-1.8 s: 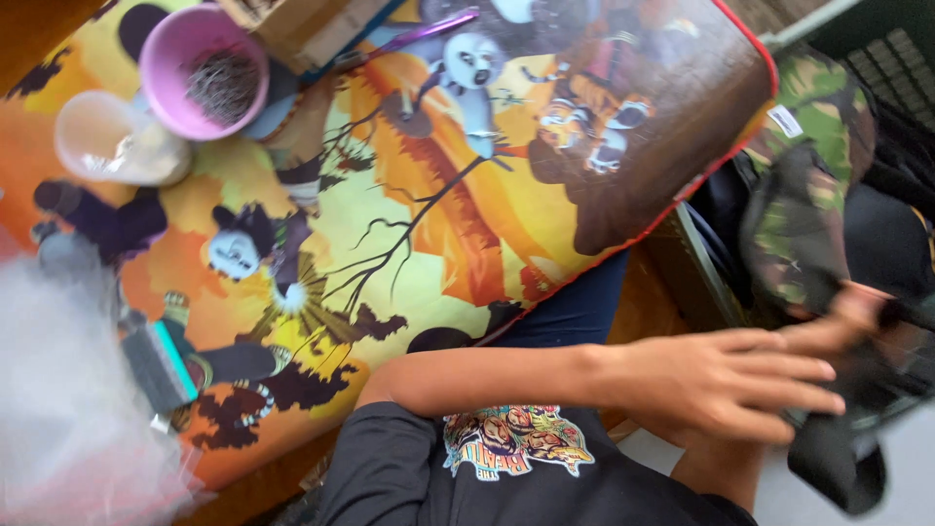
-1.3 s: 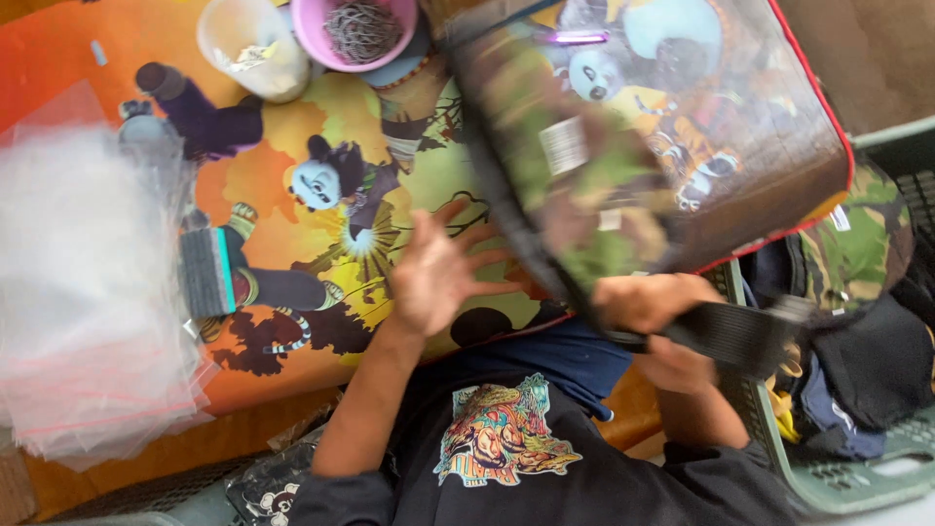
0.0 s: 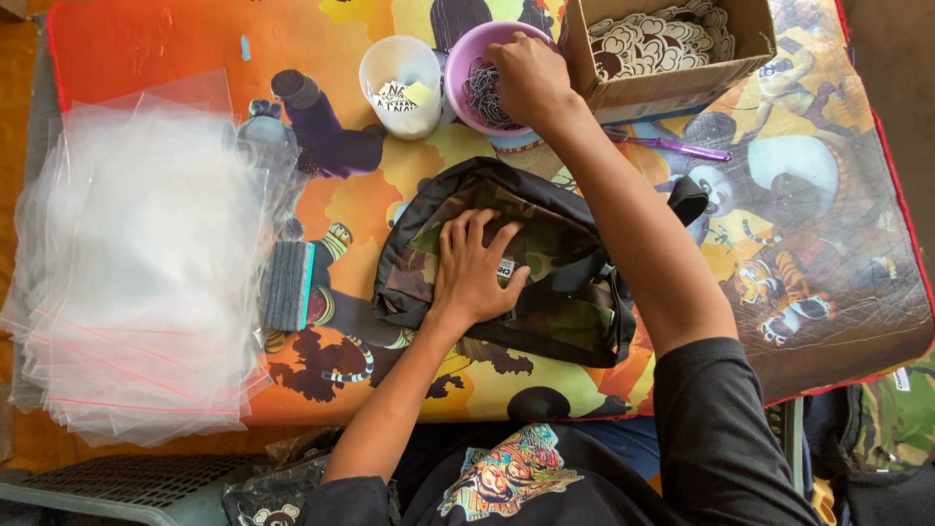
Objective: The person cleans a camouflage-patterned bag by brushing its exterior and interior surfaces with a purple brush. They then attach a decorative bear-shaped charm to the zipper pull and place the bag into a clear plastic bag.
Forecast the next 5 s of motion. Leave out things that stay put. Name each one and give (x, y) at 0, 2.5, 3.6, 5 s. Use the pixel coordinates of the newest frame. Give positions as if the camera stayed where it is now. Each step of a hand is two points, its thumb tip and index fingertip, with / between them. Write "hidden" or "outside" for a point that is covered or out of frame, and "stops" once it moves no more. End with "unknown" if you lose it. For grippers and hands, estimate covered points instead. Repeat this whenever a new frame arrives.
camouflage sling bag with black strap: (504, 266) (504, 261) (512, 282) (542, 292)
left hand: (524, 269)/(515, 228) (523, 268)/(512, 227) (588, 360)/(597, 355) (646, 386)/(631, 409)

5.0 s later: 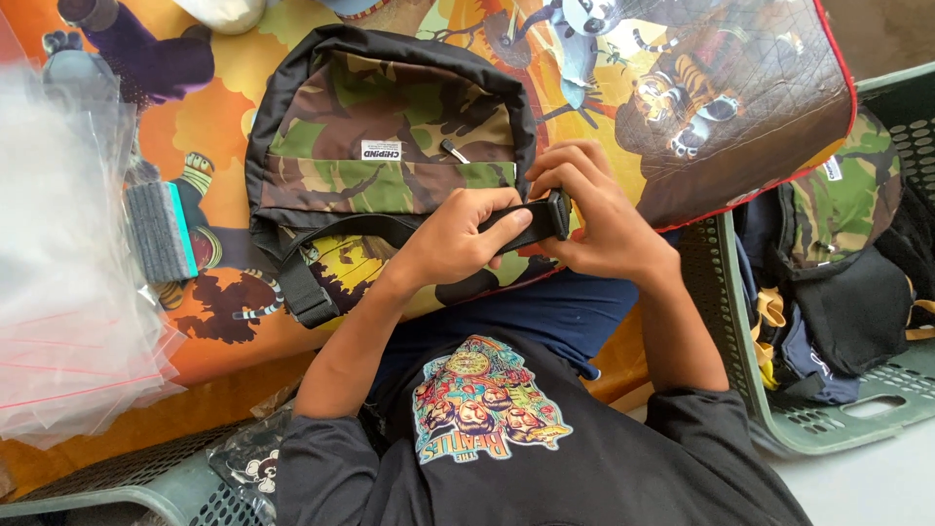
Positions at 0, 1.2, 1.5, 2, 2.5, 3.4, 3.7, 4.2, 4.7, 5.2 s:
camouflage sling bag with black strap: (390, 143) (409, 134) (408, 135) (414, 132) (417, 132) (412, 132) (408, 137) (404, 141) (401, 136) (393, 135)
left hand: (524, 214)/(516, 244) (468, 178)/(451, 196) (508, 222)/(481, 212) (440, 185)/(445, 176) (480, 200)/(469, 206) (455, 219)/(476, 182) (458, 202)/(468, 183) (479, 209)/(469, 186) (457, 206)/(446, 192) (438, 215)/(421, 188)
right hand: (542, 235)/(528, 196) (578, 215)/(593, 173) (601, 135)/(638, 130) (610, 136)/(649, 127) (630, 175)/(620, 138) (547, 189)/(568, 142) (546, 192)/(545, 154) (654, 114)/(633, 75) (500, 213)/(536, 147) (511, 200)/(516, 134)

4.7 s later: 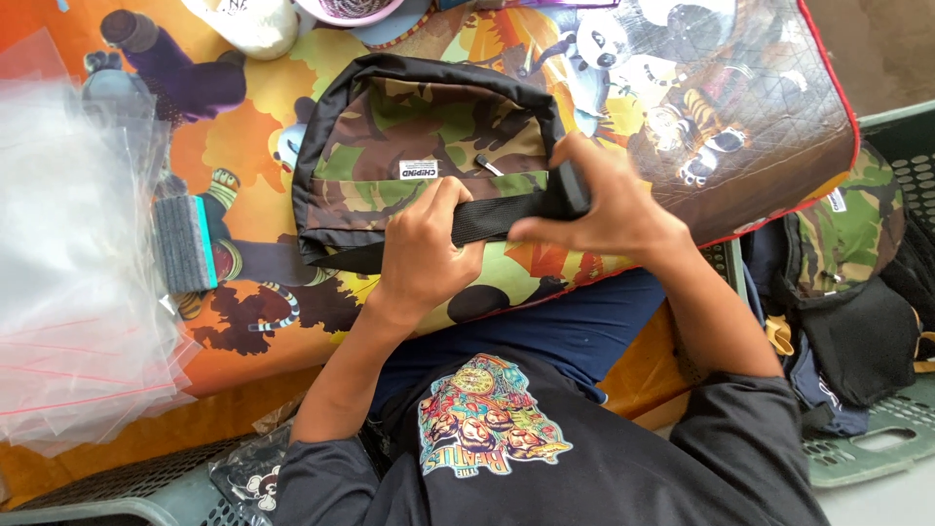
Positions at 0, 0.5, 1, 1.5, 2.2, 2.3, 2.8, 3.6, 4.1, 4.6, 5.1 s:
camouflage sling bag with black strap: (427, 158) (417, 156) (411, 158) (419, 161) (429, 161) (432, 164) (448, 162) (462, 153) (467, 164) (470, 164) (473, 173)
left hand: (476, 225)/(466, 212) (457, 233)/(443, 207) (450, 241)/(432, 219) (443, 234)/(431, 217) (414, 247)/(402, 227) (421, 267)/(408, 232) (427, 210)/(420, 213) (436, 236)/(442, 229) (457, 285)/(425, 247) (418, 281)/(422, 250) (433, 288)/(423, 253)
right hand: (519, 233)/(555, 171) (527, 220)/(534, 158) (538, 217)/(542, 155) (531, 193)/(528, 161) (529, 210)/(521, 159) (529, 212)/(519, 168) (506, 249)/(459, 236) (478, 199)/(479, 194) (512, 216)/(513, 210) (522, 227)/(523, 220) (525, 238)/(526, 228)

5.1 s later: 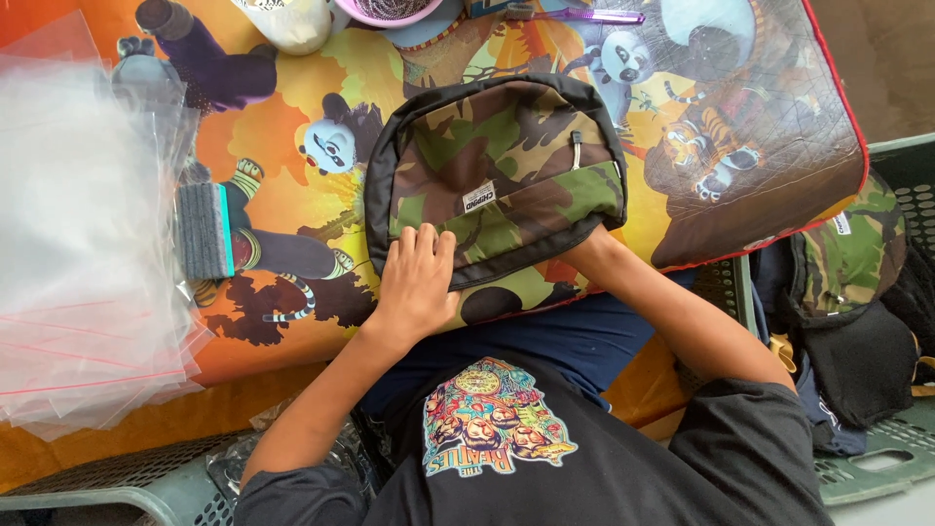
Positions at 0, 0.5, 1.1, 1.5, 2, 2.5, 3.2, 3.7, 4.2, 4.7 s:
camouflage sling bag with black strap: (495, 180) (500, 182) (502, 177) (499, 163) (499, 161) (466, 166) (466, 159) (431, 186) stops
left hand: (450, 290)/(444, 255) (474, 295)/(452, 258) (432, 269)/(441, 257) (426, 258)/(415, 231) (398, 258)/(411, 234) (376, 266)/(382, 223) (470, 218)/(449, 140) (427, 219)/(426, 156) (500, 254)/(465, 170) (495, 262)/(474, 174)
right hand: (541, 246)/(542, 237) (544, 251)/(545, 239) (543, 260)/(546, 245) (541, 258)/(544, 242) (489, 238)/(492, 215) (494, 303)/(503, 280) (500, 196)/(511, 124) (488, 222)/(492, 175) (540, 160)/(529, 157) (539, 202)/(531, 197)

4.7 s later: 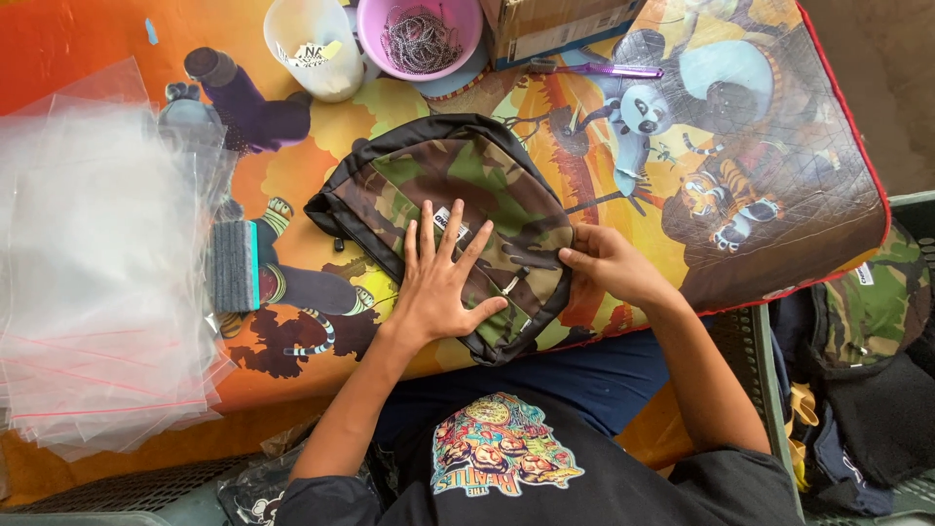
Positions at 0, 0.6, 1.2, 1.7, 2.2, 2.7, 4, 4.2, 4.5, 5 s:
camouflage sling bag with black strap: (450, 231) (460, 236) (466, 236) (467, 235) (469, 235) (469, 232) (470, 239) (470, 239) (476, 239) (495, 237)
left hand: (509, 306)/(491, 220) (512, 313)/(507, 236) (511, 317)/(511, 240) (510, 319)/(512, 244) (512, 323)/(517, 247) (512, 316)/(516, 244) (511, 150)/(484, 130) (509, 151)/(484, 129) (511, 151)/(476, 126) (505, 135)/(499, 124)
right hand: (553, 249)/(545, 242) (499, 163)/(513, 149) (490, 142)/(503, 134) (497, 124)/(511, 125) (505, 127)/(512, 126) (514, 143)/(509, 145) (563, 247)/(582, 242) (558, 240)/(573, 246) (567, 239)/(585, 245) (595, 237)/(609, 247)

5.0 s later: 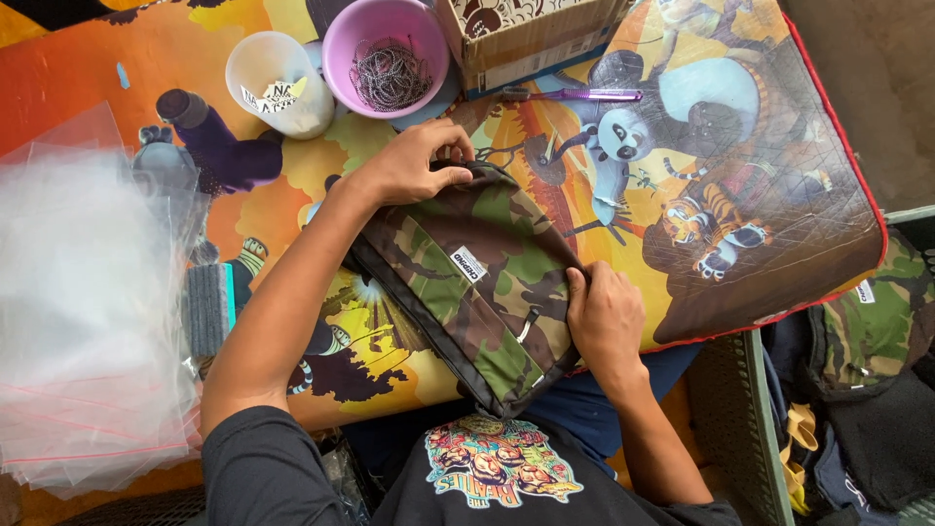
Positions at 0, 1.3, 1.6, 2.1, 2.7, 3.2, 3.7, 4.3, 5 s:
camouflage sling bag with black strap: (467, 278) (465, 279) (465, 282) (462, 266) (448, 270) stops
purple toothbrush: (573, 95) (573, 95) (573, 95) (573, 95) (563, 96) (448, 211) (420, 181) (433, 237) (477, 389)
left hand: (472, 176)/(466, 164) (500, 184)/(494, 148) (505, 227)/(512, 169) (461, 251)/(454, 197) (396, 283)/(387, 234) (388, 278)/(373, 233) (388, 280)/(371, 239) (370, 283)/(367, 258) (384, 282)/(383, 246)
right hand: (571, 273)/(587, 282) (548, 276)/(568, 239) (508, 294)/(516, 235) (494, 292)/(515, 235) (561, 113)/(566, 72) (474, 220)/(467, 212) (437, 184)/(429, 178) (456, 253)/(443, 249) (486, 379)/(481, 379)

